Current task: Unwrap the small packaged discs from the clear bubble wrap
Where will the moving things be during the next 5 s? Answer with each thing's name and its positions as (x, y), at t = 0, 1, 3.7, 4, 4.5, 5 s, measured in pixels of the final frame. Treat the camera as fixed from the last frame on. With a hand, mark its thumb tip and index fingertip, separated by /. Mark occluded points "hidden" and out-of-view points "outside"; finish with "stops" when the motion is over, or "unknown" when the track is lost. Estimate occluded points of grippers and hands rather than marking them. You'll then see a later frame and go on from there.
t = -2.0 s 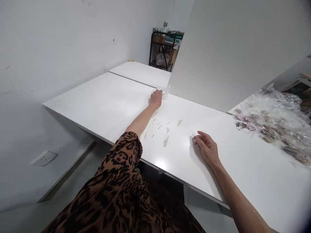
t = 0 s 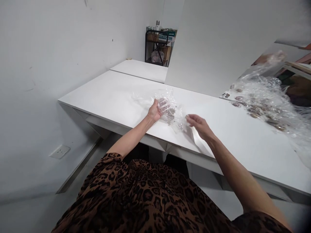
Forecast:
clear plastic wrap sheet: (168, 109) (176, 114) hidden hidden hidden hidden
small packaged brown disc: (171, 112) hidden (188, 134) (188, 131) (210, 127) (234, 110)
small packaged brown disc: hidden hidden hidden (178, 120) (208, 127) (235, 109)
right hand: (187, 117)/(186, 118) (172, 104)/(173, 108) (222, 112)/(226, 107) (188, 138)/(182, 132) (212, 118)/(208, 121) (240, 99)/(241, 103)

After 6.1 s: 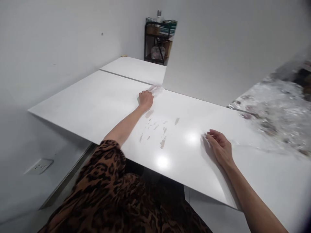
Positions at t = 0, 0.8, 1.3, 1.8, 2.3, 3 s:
clear plastic wrap sheet: (155, 91) (190, 128) (194, 125) (187, 123) (195, 130) (176, 138)
left hand: (153, 97)/(153, 98) (186, 121)/(184, 117) (180, 123)/(171, 127) (170, 113)/(165, 118) (167, 125)/(164, 130) (171, 134)/(171, 135)
right hand: (207, 136)/(208, 131) (199, 132)/(198, 131) (216, 121)/(217, 127) (184, 136)/(194, 132) (201, 128)/(207, 129) (184, 149)/(180, 143)

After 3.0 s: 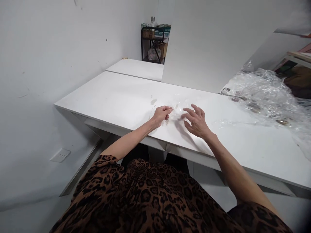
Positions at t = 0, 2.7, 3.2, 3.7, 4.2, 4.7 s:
clear plastic wrap sheet: (177, 114) (275, 93) (280, 73) hidden hidden hidden
small packaged purple disc: hidden (172, 104) (173, 101) (198, 122) (244, 72) hidden
small packaged purple disc: hidden (173, 106) (175, 102) (199, 125) (253, 75) hidden
left hand: (173, 110)/(172, 111) (176, 106)/(173, 98) (179, 103)/(175, 97) (203, 122)/(196, 111) (201, 113)/(196, 105) (187, 108)/(187, 102)
right hand: (184, 122)/(180, 118) (304, 77)/outside (261, 80)/(268, 78) (201, 120)/(200, 118) (255, 74)/(260, 75) (217, 123)/(219, 121)

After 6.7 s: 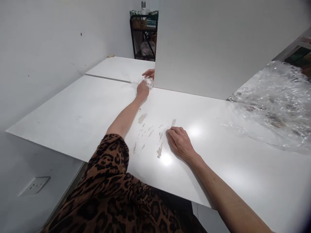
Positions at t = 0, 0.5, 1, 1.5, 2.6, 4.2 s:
clear plastic wrap sheet: (147, 83) (165, 131) (176, 146) (179, 147) (195, 160) (222, 133)
small packaged beige disc: hidden hidden (178, 137) (188, 126) (182, 137) (156, 139)
left hand: (148, 86)/(149, 83) (169, 124)/(163, 126) (182, 121)/(176, 122) (187, 135)/(180, 139) (182, 149)/(177, 149) (147, 141)/(146, 139)
right hand: (170, 135)/(165, 136) (170, 138)/(176, 122) (187, 137)/(180, 128) (190, 133)/(192, 133) (213, 151)/(215, 147) (262, 107)/(282, 104)

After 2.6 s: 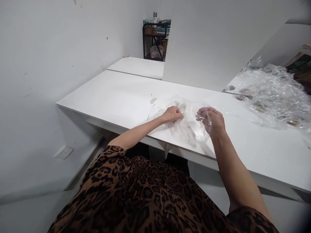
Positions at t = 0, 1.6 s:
clear plastic wrap sheet: (190, 123) (206, 94)
small packaged beige disc: (182, 107) (164, 107)
left hand: (182, 117)/(179, 117) (157, 113)/(156, 111)
right hand: (202, 114)/(204, 111) (225, 76)/(232, 71)

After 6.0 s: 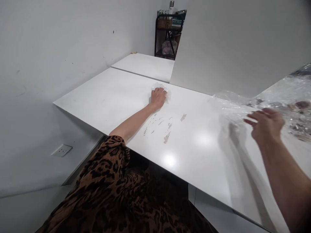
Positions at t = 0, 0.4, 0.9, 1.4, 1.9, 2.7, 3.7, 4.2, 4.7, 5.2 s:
clear plastic wrap sheet: (161, 93) (182, 111) (178, 131) (208, 110) (236, 110) (241, 27) (140, 104) (140, 104) (143, 112) (181, 138)
small packaged pink disc: hidden (181, 114) (184, 132) (175, 111) (193, 148) (163, 125) hidden hidden hidden hidden
small packaged pink disc: hidden (188, 116) (188, 133) (179, 108) (202, 153) (183, 134) (161, 121) hidden hidden hidden
left hand: (165, 98)/(168, 95) (177, 96)/(172, 102) (180, 116)/(173, 121) (168, 121)/(164, 119) (180, 118)/(179, 113) (164, 32)/(174, 42) (127, 99)/(129, 99) (127, 99)/(126, 96) (132, 97)/(131, 97) (194, 146)/(197, 146)
right hand: (251, 109)/(263, 111) (193, 120)/(197, 111) (190, 117)/(190, 121) (285, 93)/(270, 103) outside outside/(293, 68) (161, 121)/(164, 117) (166, 128)/(162, 123) (296, 82)/(306, 83) (188, 150)/(189, 141)

